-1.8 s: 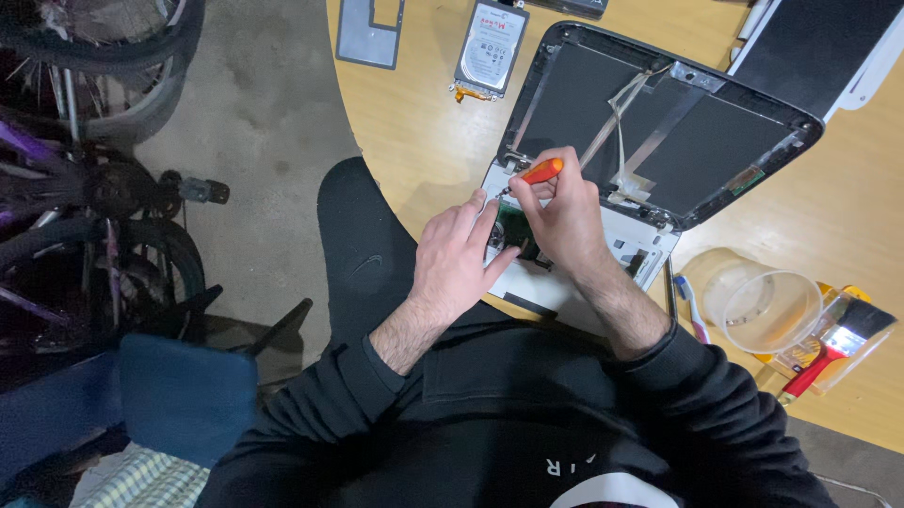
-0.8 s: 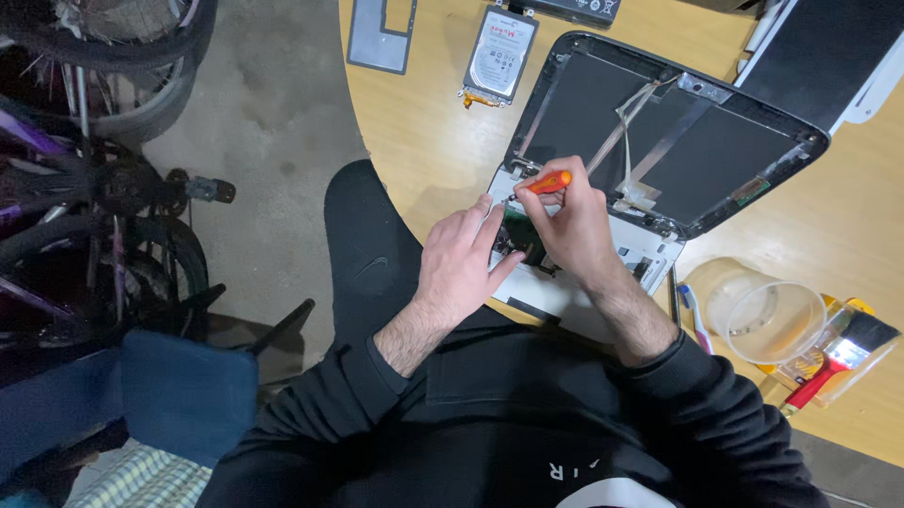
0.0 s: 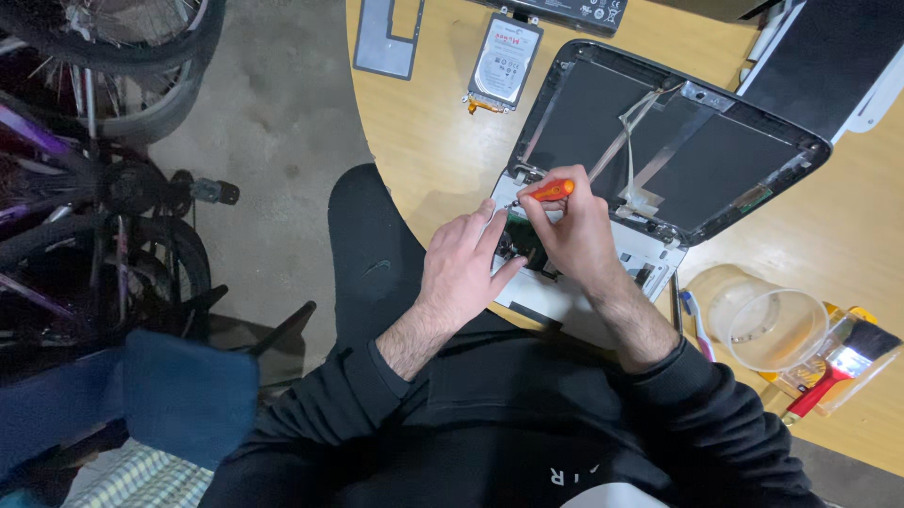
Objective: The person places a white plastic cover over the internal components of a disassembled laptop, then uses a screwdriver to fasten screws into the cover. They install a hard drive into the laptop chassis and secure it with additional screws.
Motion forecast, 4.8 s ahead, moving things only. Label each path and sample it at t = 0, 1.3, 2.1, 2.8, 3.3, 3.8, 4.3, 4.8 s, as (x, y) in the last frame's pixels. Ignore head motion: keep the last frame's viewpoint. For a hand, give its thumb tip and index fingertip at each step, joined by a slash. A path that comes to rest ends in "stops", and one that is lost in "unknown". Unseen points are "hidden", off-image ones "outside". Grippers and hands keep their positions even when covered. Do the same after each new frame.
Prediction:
orange-handled screwdriver: (547, 193) (529, 209) (513, 212) (504, 212) (507, 210) (509, 209) (506, 206) (503, 204)
left hand: (524, 258)/(503, 213) (517, 261)/(502, 213) (502, 270)/(497, 215) (502, 272)/(495, 220) (505, 273)/(498, 216) (501, 277)/(498, 216) (511, 271)/(499, 214) (508, 274)/(499, 216)
right hand: (527, 200)/(543, 182) (513, 211)/(522, 203) (523, 212)/(538, 213) (491, 218)/(529, 214) (501, 205)/(525, 211) (506, 217)/(531, 201) (505, 201)/(536, 205) (526, 214)/(516, 191)

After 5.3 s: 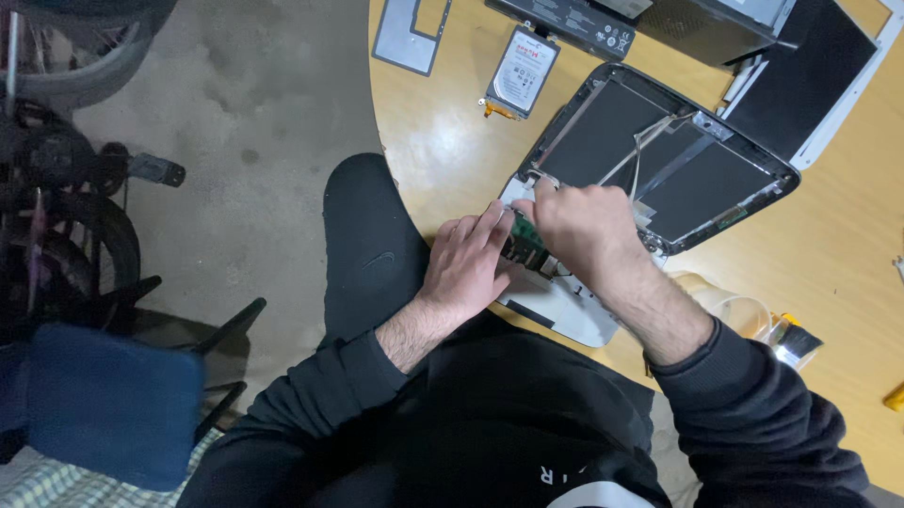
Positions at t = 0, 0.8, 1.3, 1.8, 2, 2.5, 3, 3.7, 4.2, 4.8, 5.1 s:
orange-handled screwdriver: (527, 206) (530, 207) (537, 212) (543, 216) (580, 265) (578, 350) (577, 372) (591, 362) (633, 366) (628, 358) (624, 357)
left hand: (505, 275)/(509, 215) (502, 273)/(508, 215) (500, 273)/(508, 213) (517, 269)/(509, 216) (517, 261)/(513, 229) (529, 341)/(534, 343) (521, 346)/(526, 353) (529, 335)/(530, 343) (567, 318)/(560, 304) (574, 317)/(576, 275) (572, 317)/(573, 275)
right hand: (527, 203)/(550, 209) (528, 201)/(542, 200) (535, 204)/(548, 205) (539, 216)/(547, 214) (566, 267)/(571, 255) (566, 352)/(568, 338) (562, 374)/(563, 369) (583, 365)/(582, 352) (623, 363)/(620, 350) (619, 354)/(615, 346) (615, 355)/(621, 344)

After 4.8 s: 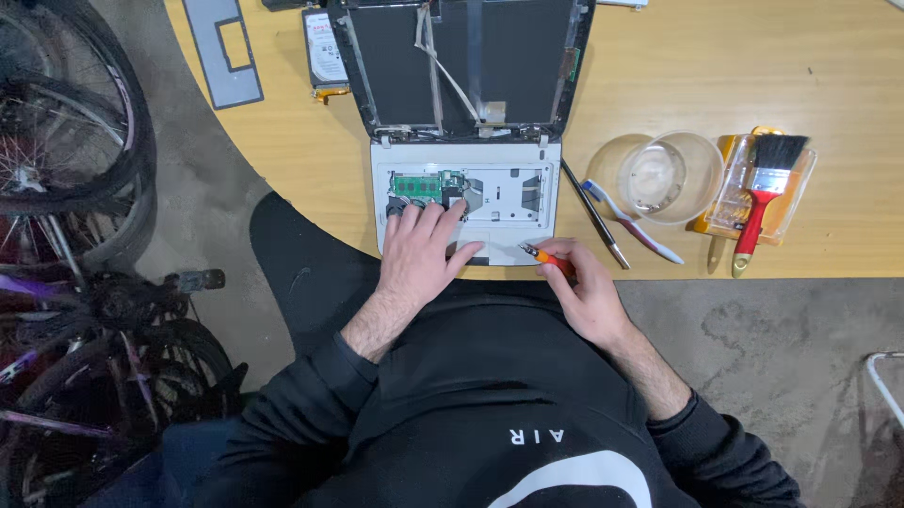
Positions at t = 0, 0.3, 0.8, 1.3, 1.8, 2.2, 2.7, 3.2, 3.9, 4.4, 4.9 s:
orange-handled screwdriver: (554, 261) (556, 262) (571, 222) (560, 219) (560, 219) (560, 219) (560, 219) (560, 219) hidden hidden hidden
laptop hard drive with orange connector: (326, 51) (326, 51) (326, 51) (326, 51) (325, 48) (291, 138) (464, 260) (515, 237) (507, 203) stops
left hand: (480, 245)/(462, 204) (479, 246)/(461, 207) (463, 242)/(459, 220) (363, 181)/(364, 193) (313, 91)/(322, 100) (270, 170)/(262, 167) (419, 248)/(422, 246) (449, 200)/(452, 193) (448, 184)/(453, 178) stops
right hand: (545, 261)/(541, 254) (548, 264)/(553, 250) (564, 233)/(575, 213) (478, 242)/(495, 243) (453, 227)/(447, 220) (452, 232)/(447, 228) (485, 258)/(481, 228) (542, 238)/(546, 216) (532, 200)/(536, 176) (519, 210)/(538, 167) (527, 224)/(536, 176)

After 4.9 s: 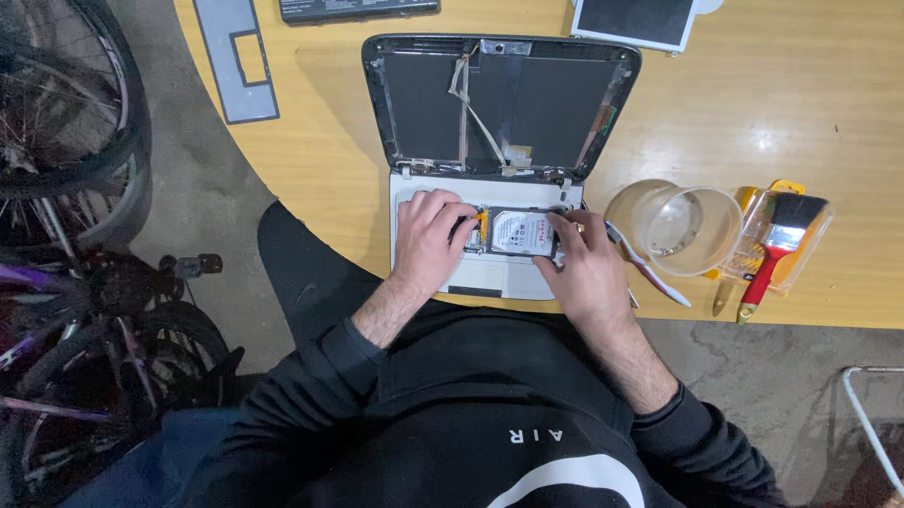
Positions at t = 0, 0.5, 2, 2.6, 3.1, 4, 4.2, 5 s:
orange-handled screwdriver: hidden hidden hidden (586, 264) (586, 275) (612, 301) (638, 317) (754, 298)
left hand: (474, 219)/(472, 215) (477, 221)/(475, 213) (521, 258)/(533, 240) (497, 283)/(490, 274) (503, 289)/(507, 248) (544, 284)/(543, 262) (550, 286)/(549, 269) (559, 269)/(557, 261)
right hand: (541, 260)/(554, 216) (537, 250)/(552, 226) (564, 265)/(571, 265) (570, 278)/(591, 263) (589, 285)/(577, 274) (605, 299)/(615, 289) (618, 314)/(630, 303) (754, 298)/(750, 282)

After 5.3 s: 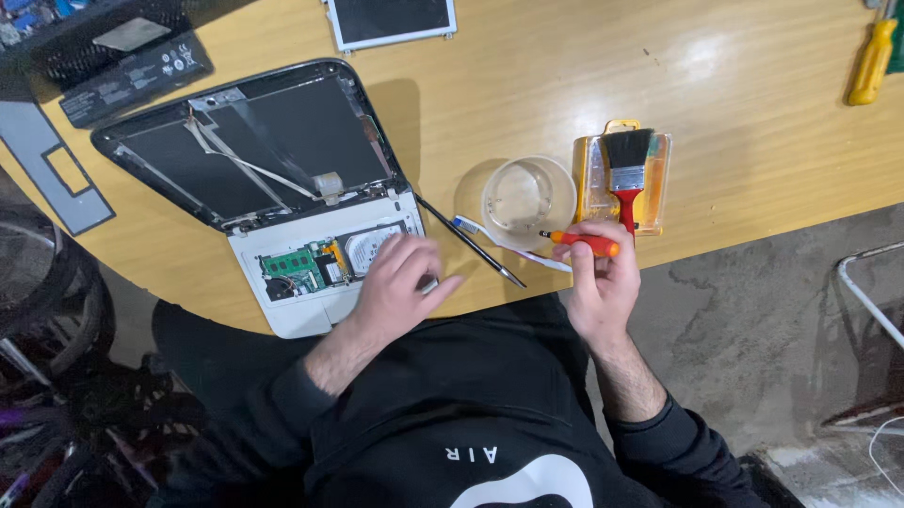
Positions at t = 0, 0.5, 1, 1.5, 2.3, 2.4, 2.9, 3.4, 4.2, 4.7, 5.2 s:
orange-handled screwdriver: (582, 243) (553, 237) (552, 236) (577, 228) (556, 234) (554, 238) (462, 281) (436, 289) (365, 228) (402, 230) (518, 273)
left hand: (459, 274)/(436, 274) (522, 253)/(490, 144) (522, 259)/(495, 148) (521, 267)/(509, 166) (490, 251)/(485, 247) (474, 256)/(470, 251) (403, 288)/(396, 288) (386, 288)/(378, 287) (359, 301)/(338, 270) (334, 292)/(314, 276) (434, 277)/(432, 277)
right hand: (581, 242)/(583, 230) (550, 238)/(554, 224) (546, 235)/(550, 224) (579, 224)/(579, 210) (577, 225)/(570, 211) (580, 230)/(569, 217) (441, 286)/(472, 266) (413, 291)/(441, 279) (351, 234)/(365, 214) (386, 238)/(397, 224) (505, 274)/(523, 262)

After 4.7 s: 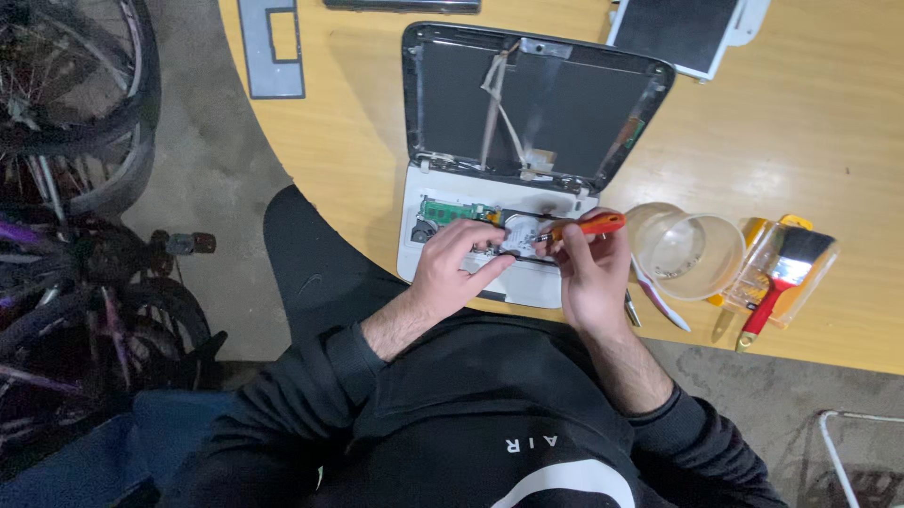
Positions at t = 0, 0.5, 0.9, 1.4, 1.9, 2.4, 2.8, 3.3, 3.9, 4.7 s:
orange-handled screwdriver: (586, 227) (682, 311) (761, 334) (743, 306) (801, 308) (775, 301) (786, 290) (792, 292) (750, 273) (775, 282)
left hand: (512, 256)/(505, 235) (622, 283)/(626, 283) (686, 276)/(697, 249) (679, 292)/(708, 187) (679, 292)/(707, 188) (678, 294)/(709, 192) (675, 294)/(704, 192) (675, 292)/(706, 192) (674, 295)/(704, 195) (689, 291)/(721, 228)
right hand: (568, 228)/(582, 220) (672, 306)/(688, 302) (768, 330)/(769, 329) (733, 300)/(750, 299) (787, 297)/(805, 297) (766, 295)/(779, 293) (773, 286)/(794, 277) (783, 288)/(806, 278) (736, 269)/(756, 255) (773, 279)/(795, 266)

